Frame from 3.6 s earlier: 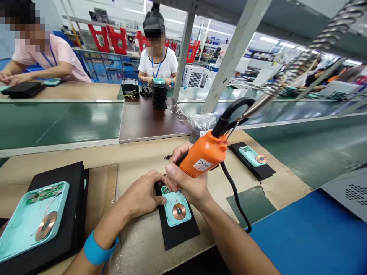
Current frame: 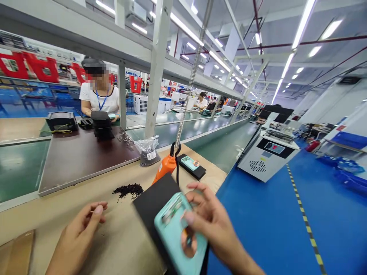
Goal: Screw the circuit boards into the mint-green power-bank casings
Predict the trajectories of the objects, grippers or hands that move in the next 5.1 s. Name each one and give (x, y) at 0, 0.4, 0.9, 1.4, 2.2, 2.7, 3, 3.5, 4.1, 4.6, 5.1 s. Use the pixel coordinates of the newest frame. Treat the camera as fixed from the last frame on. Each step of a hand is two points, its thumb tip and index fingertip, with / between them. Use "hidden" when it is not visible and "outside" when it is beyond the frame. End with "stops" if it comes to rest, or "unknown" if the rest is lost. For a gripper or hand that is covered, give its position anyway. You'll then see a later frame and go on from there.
mint-green casing on black pad: (179, 231) (201, 154) (206, 155) (199, 152) (200, 151) (201, 150) (196, 153) (200, 152) (198, 152) (197, 151) (195, 160)
left hand: (104, 205)/(105, 207) (115, 213)/(116, 219) stops
right hand: (184, 213)/(186, 188) (203, 146)/(202, 147) (207, 149)/(206, 151) (199, 148)/(197, 150) (200, 143)/(196, 145) (201, 144)/(198, 146) (198, 147)/(194, 149) (200, 146)/(197, 148) (198, 146)/(195, 148) (198, 146)/(195, 147) (194, 152)/(194, 153)

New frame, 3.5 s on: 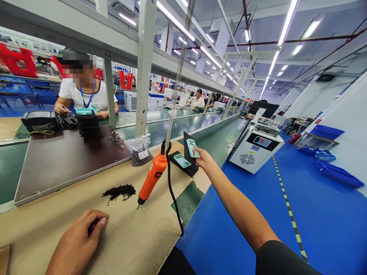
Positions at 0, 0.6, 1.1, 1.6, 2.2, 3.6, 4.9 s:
mint-green casing on black pad: (192, 148) (190, 149) (189, 148) (188, 157) (183, 157) stops
right hand: (192, 143)/(189, 144) (190, 143)/(187, 145) (190, 142)/(187, 144) (186, 149)/(186, 150) (180, 160)/(183, 152) (178, 161)/(181, 152) (180, 160)/(184, 152)

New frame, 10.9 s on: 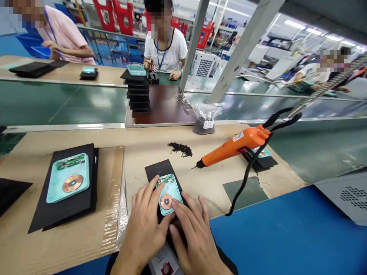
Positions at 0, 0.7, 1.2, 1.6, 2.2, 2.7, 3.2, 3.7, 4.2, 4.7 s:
orange electric screwdriver: (234, 146) (234, 146) (234, 146) (235, 148) (243, 124) (264, 119) (266, 122) (263, 123) (261, 123) (214, 129)
left hand: (166, 207)/(165, 183) (163, 210)/(169, 188) (173, 149)/(177, 143) (177, 145)/(179, 147) (176, 149)/(166, 156) (170, 147)/(165, 161) (171, 148)/(166, 161) (173, 149)/(166, 162) (173, 150)/(170, 164) (165, 179)/(164, 178)
right hand: (176, 224)/(169, 202) (172, 218)/(167, 206) (201, 169)/(213, 157) (198, 174)/(215, 156) (211, 122)/(211, 122) (229, 113)/(225, 118) (229, 116)/(225, 123) (229, 115)/(225, 123) (230, 115)/(226, 121) (172, 143)/(178, 145)

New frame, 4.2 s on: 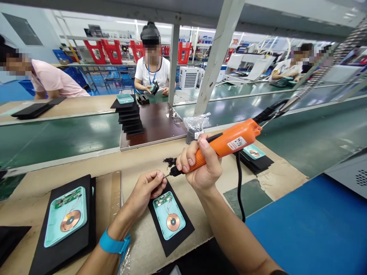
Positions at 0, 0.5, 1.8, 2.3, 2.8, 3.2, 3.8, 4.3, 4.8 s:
orange electric screwdriver: (224, 144) (181, 159) (176, 162) (175, 161) (176, 159) (226, 139) (227, 139) (227, 140) (222, 142)
mint-green casing on black pad: (169, 215) (170, 215) (170, 215) (171, 215) (170, 216) (171, 213) (169, 205) stops
left hand: (166, 170)/(166, 183) (165, 198)/(163, 198) (164, 197)/(161, 197) (164, 200)/(161, 198) (164, 200)/(163, 198) (164, 198)/(163, 197) (172, 165)/(176, 164) stops
right hand: (202, 137)/(203, 140) (158, 168)/(166, 167) (154, 174)/(166, 171) (150, 177)/(165, 173) (157, 170)/(166, 165) (204, 135)/(206, 137) (202, 135)/(202, 138) stops

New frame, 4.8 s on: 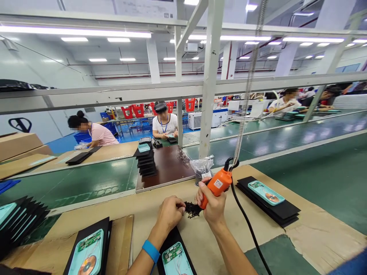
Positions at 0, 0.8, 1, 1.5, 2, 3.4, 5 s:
orange electric screwdriver: (214, 188) (214, 195) (210, 194) (210, 196) (210, 195) (196, 199) (168, 209)
mint-green casing on black pad: (177, 263) (177, 263) (177, 263) (177, 263) (177, 263) outside outside
left hand: (183, 209)/(187, 208) (172, 235)/(176, 234) (177, 237)/(178, 239) (175, 238)/(177, 238) (175, 234)/(176, 236) (165, 253)/(165, 243) (168, 270)/(167, 253)
right hand: (202, 182)/(205, 182) (199, 189)/(200, 188) (197, 190)/(197, 190) (196, 191)/(197, 191) (195, 191)/(197, 192) (175, 200)/(182, 199) (144, 227)/(154, 217)

